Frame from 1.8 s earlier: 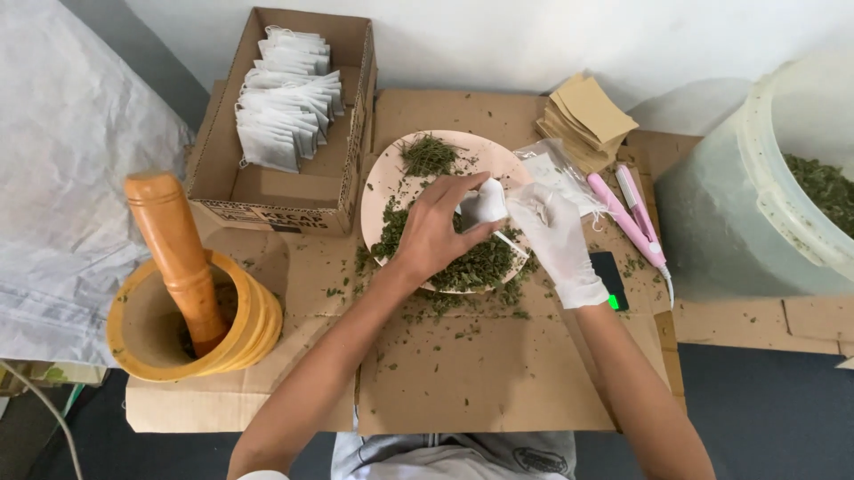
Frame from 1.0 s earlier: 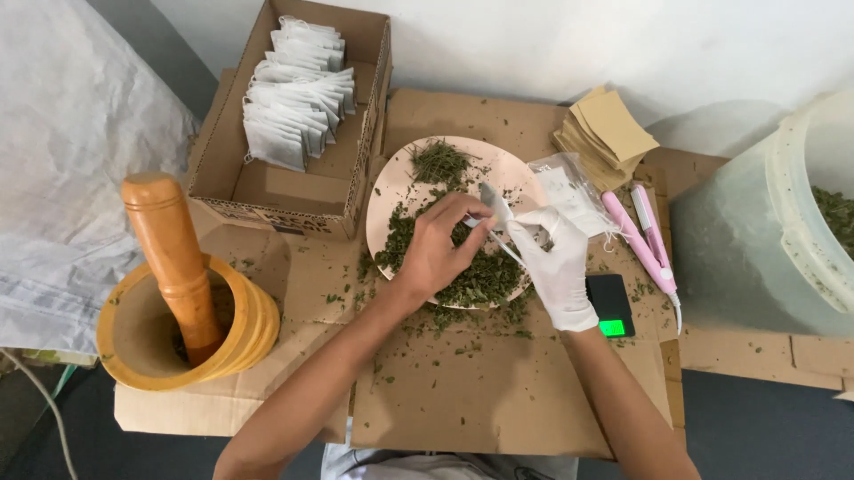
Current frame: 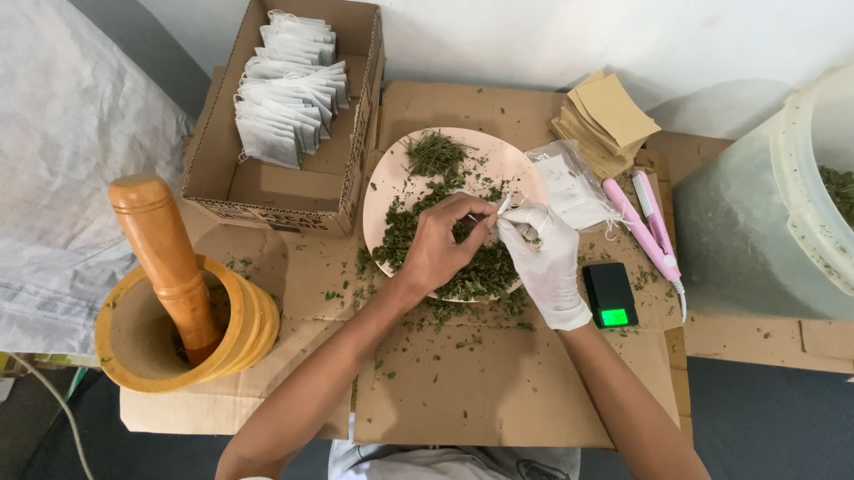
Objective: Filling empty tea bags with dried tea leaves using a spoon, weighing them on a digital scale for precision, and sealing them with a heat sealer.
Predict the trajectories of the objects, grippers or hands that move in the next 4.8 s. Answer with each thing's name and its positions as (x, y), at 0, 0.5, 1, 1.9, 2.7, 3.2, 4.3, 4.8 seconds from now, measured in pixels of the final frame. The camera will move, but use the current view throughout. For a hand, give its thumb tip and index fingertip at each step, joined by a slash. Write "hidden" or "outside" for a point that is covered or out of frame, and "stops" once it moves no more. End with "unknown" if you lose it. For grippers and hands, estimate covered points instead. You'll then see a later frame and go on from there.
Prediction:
white tea bag: (502, 209) (503, 199) (498, 215) (472, 198) (449, 191) (448, 203) (461, 217) (470, 183)
white plastic spoon: (499, 239) (499, 239) (499, 239) (487, 226) (508, 194) (497, 207) (485, 226) (499, 200)
left hand: (488, 219)/(496, 212) (497, 226)/(499, 204) (503, 240)/(504, 191) (477, 216)/(475, 182) (458, 200)/(450, 172) (464, 217)/(463, 182) (463, 203)/(473, 191) (447, 185)/(447, 173)
right hand: (501, 220)/(503, 219) (519, 212)/(519, 214) (515, 216)/(517, 213) (494, 235)/(507, 230) (536, 205)/(536, 208) (520, 212)/(521, 213) (499, 226)/(500, 225) (520, 207)/(517, 208)

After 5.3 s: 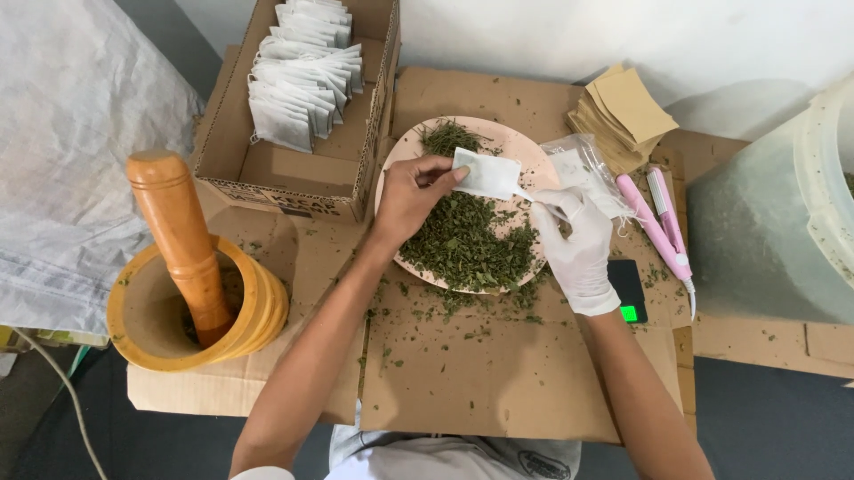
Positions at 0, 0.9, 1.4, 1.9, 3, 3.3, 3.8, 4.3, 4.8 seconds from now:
white tea bag: (487, 175) (484, 179) (477, 178) (473, 184) (482, 175) (474, 184) (465, 184) (456, 177) (451, 169)
white plastic spoon: (522, 193) (510, 199) (507, 199) (505, 208) (509, 196) (505, 202) (496, 209) (506, 211) (516, 201)
left hand: (463, 169)/(465, 162) (463, 169)/(466, 163) (454, 166)/(462, 162) (454, 166)/(461, 164) (461, 167)/(467, 167) (457, 166)/(463, 169) (450, 162)/(457, 164) (437, 156)/(445, 159) (432, 149)/(440, 155)
right hand: (534, 202)/(530, 202) (530, 206)/(526, 203) (528, 206)/(524, 203) (521, 212)/(517, 207) (528, 206)/(521, 198) (522, 211)/(513, 202) (518, 214)/(506, 208) (527, 215)/(522, 210) (535, 209)/(534, 202)

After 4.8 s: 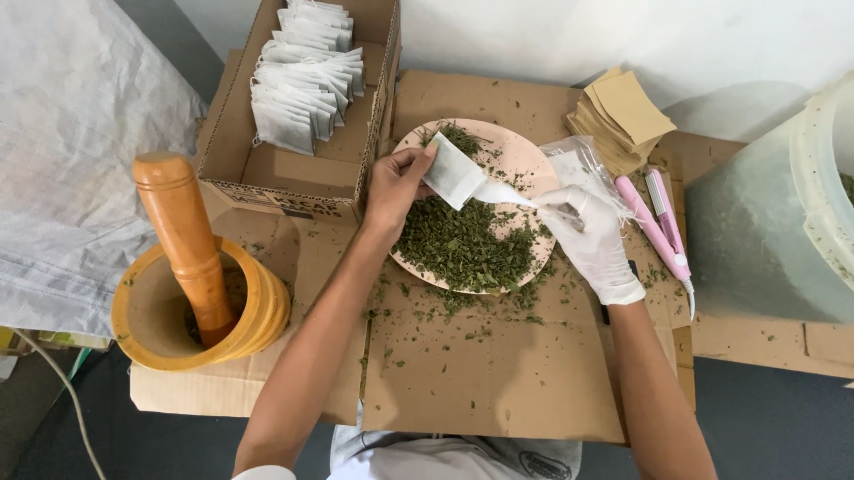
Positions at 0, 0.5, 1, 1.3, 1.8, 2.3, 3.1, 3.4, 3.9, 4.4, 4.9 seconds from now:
white tea bag: (452, 171) (494, 178) (537, 188) (533, 213) (517, 210) (513, 223) (518, 230) (517, 216) (519, 215) (519, 213) (527, 202)
white plastic spoon: (518, 199) (514, 215) (486, 200) stops
left hand: (433, 151)/(441, 157) (483, 178)/(484, 167) (504, 208)/(504, 187) (516, 222)/(523, 201) (514, 212)/(519, 201) (515, 215)/(506, 220) (518, 229)/(511, 225) (509, 216)/(519, 210) (518, 237)/(523, 210) (515, 224)/(523, 211) (501, 209)/(506, 216)
right hand: (535, 210)/(534, 203) (526, 215)/(531, 202) (558, 200)/(576, 199) (551, 207)/(556, 203) (540, 214)/(543, 207) (536, 215)/(535, 202) (557, 200)/(552, 198) (543, 208)/(539, 197) (540, 210)/(549, 212) (542, 210)/(552, 210) (545, 200)/(555, 204)

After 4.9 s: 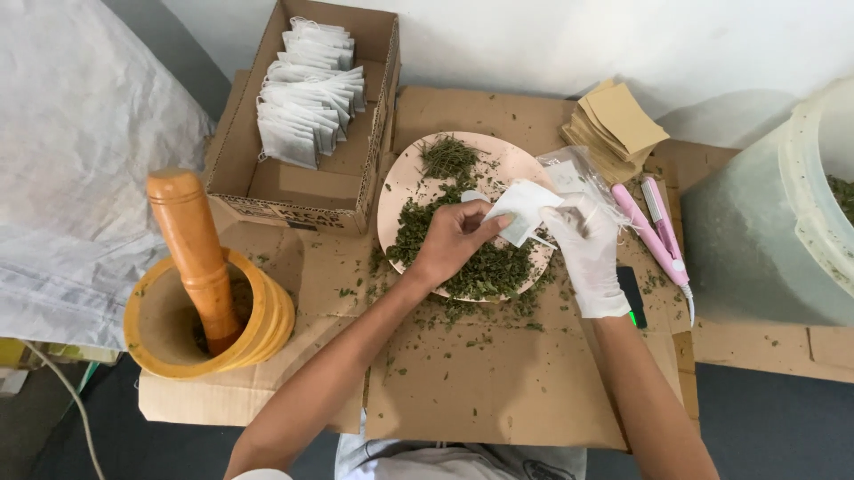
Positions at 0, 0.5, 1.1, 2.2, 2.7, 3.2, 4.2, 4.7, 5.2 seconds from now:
white tea bag: (522, 211) (571, 248) (656, 282) (644, 283) (644, 283) (640, 282) (477, 154) (324, 122) (272, 128)
left hand: (497, 218)/(502, 225) (536, 243)/(542, 243) (629, 272)/(629, 271) (620, 250)/(616, 248) (613, 253)/(612, 250) (617, 255)/(612, 254) (458, 143)/(455, 139) (314, 94)/(306, 95) (255, 127)/(245, 124)
right hand: (539, 208)/(548, 211) (592, 240)/(601, 237) (671, 291)/(680, 295) (687, 294)/(686, 298) (686, 294)/(684, 299) (651, 288)/(660, 296) (465, 178)/(468, 164) (342, 149)/(333, 139) (304, 135)/(311, 127)

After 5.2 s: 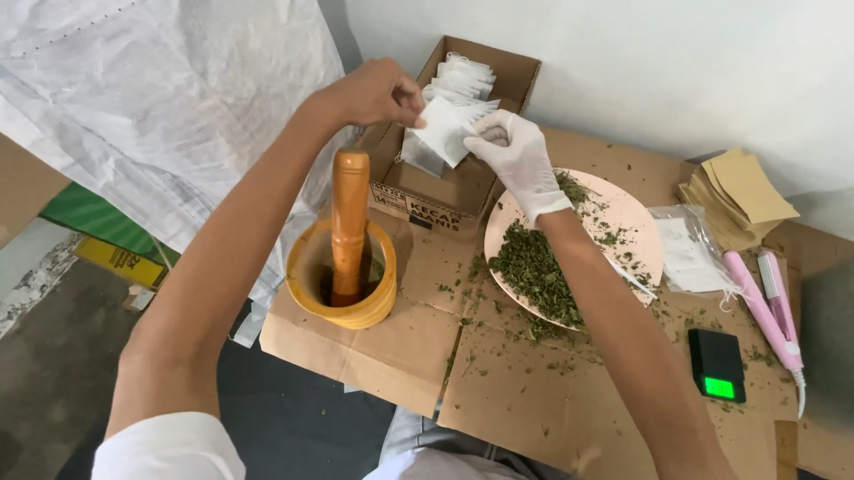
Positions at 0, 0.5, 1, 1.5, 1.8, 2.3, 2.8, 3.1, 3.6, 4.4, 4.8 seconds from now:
white tea bag: (444, 129) (422, 141) (424, 146) (423, 149) (424, 148) (423, 146) (422, 154) (423, 150) stops
left hand: (425, 127)/(418, 124) (409, 137)/(407, 126) (410, 141)/(410, 135) (414, 143)/(413, 138) (412, 139)/(412, 135) (410, 144)/(408, 136) (410, 146)/(406, 136) (404, 146)/(403, 137) (404, 138)/(405, 131) (402, 133)/(406, 132) (399, 132)/(402, 133)
right hand: (465, 140)/(472, 135) (438, 147)/(439, 139) (437, 153)/(440, 149) (436, 153)/(448, 146) (439, 150)/(449, 147) (436, 141)/(445, 141) (420, 172)/(443, 156) (434, 156)/(447, 144) (434, 160)/(443, 144) (425, 161)/(446, 144) (432, 157)/(445, 140)

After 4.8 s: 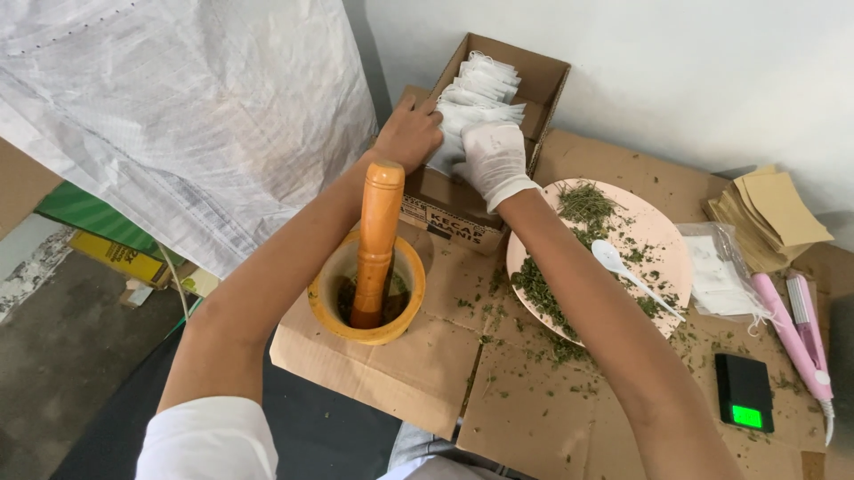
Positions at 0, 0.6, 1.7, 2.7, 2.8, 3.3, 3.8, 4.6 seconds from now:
left hand: (424, 137)/(427, 139) (432, 160)/(439, 130) (431, 158)/(431, 148) (441, 110)/(439, 107) (445, 86)/(439, 86) (616, 154)/(592, 139) (709, 281)/(710, 271) (731, 306)/(726, 291)
right hand: (459, 166)/(474, 149) (460, 159)/(481, 143) (455, 162)/(485, 140) (499, 127)/(533, 147) (518, 133)/(549, 153) (648, 208)/(666, 227) (796, 325)/(788, 318) (777, 326)/(769, 314)

